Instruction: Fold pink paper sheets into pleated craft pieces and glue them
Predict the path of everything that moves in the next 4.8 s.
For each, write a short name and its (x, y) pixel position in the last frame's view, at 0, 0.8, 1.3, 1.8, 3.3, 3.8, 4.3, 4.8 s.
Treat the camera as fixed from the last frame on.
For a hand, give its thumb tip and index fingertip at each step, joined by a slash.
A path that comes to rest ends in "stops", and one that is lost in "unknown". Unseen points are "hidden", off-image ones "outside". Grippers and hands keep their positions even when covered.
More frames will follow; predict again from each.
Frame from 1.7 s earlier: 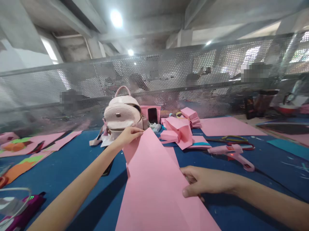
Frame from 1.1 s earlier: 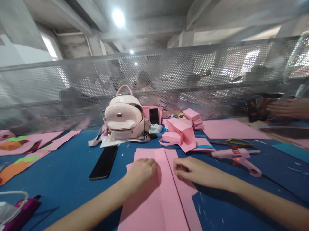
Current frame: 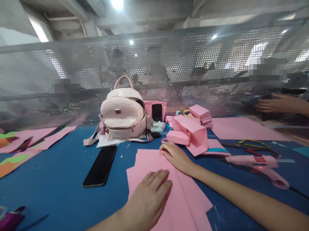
pink paper sheet: (171, 196) (173, 200) (173, 201) stops

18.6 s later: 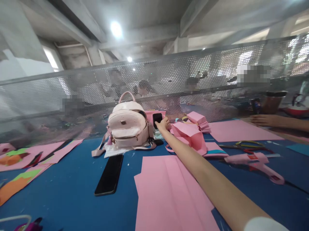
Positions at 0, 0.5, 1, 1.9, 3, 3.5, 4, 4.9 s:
pink paper sheet: (169, 196) (169, 196) (169, 198) (174, 200) (174, 197) (176, 202) (176, 202) (177, 204)
right hand: (159, 119)/(163, 117) (146, 137)/(146, 134) (167, 160)/(165, 158) (217, 205)/(199, 186) (193, 206)/(178, 202) (189, 193)/(174, 182) (188, 195)/(174, 175) (188, 193)/(174, 174)

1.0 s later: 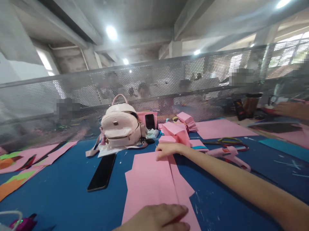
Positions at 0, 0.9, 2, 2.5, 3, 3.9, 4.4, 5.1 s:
pink paper sheet: (155, 189) (160, 191) (161, 189) (162, 192) (162, 192) (163, 194) (164, 198) (164, 199)
left hand: outside/(196, 223) (144, 170)/(152, 166) (151, 183)/(158, 170) (157, 190)/(160, 174) (153, 190)/(159, 171) (152, 185)/(158, 171) (141, 180)/(155, 171) (145, 175)/(154, 169)
right hand: (154, 155)/(153, 154) (190, 189)/(177, 174) (172, 191)/(160, 189) (170, 181)/(158, 174) (170, 184)/(159, 168) (170, 182)/(159, 167) (173, 168)/(167, 170) (176, 170)/(163, 167)

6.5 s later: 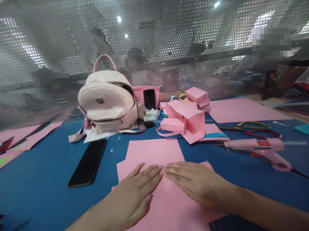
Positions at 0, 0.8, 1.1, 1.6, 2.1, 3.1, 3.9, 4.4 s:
pink paper sheet: (163, 198) (163, 200) (163, 199) (165, 200) (166, 202) (161, 213) (162, 202) (157, 203)
left hand: (148, 195)/(166, 175) (142, 193)/(164, 176) (140, 194)/(164, 177) (152, 200)/(166, 184) (163, 219)/(172, 200) outside/(173, 205) outside/(172, 217) (142, 183)/(146, 183)
right hand: (179, 181)/(162, 174) (180, 182)/(163, 176) (180, 182)/(162, 177) (181, 182)/(163, 177) (176, 186)/(159, 178) (118, 206)/(109, 193) (166, 169)/(171, 176) (177, 192)/(177, 194)

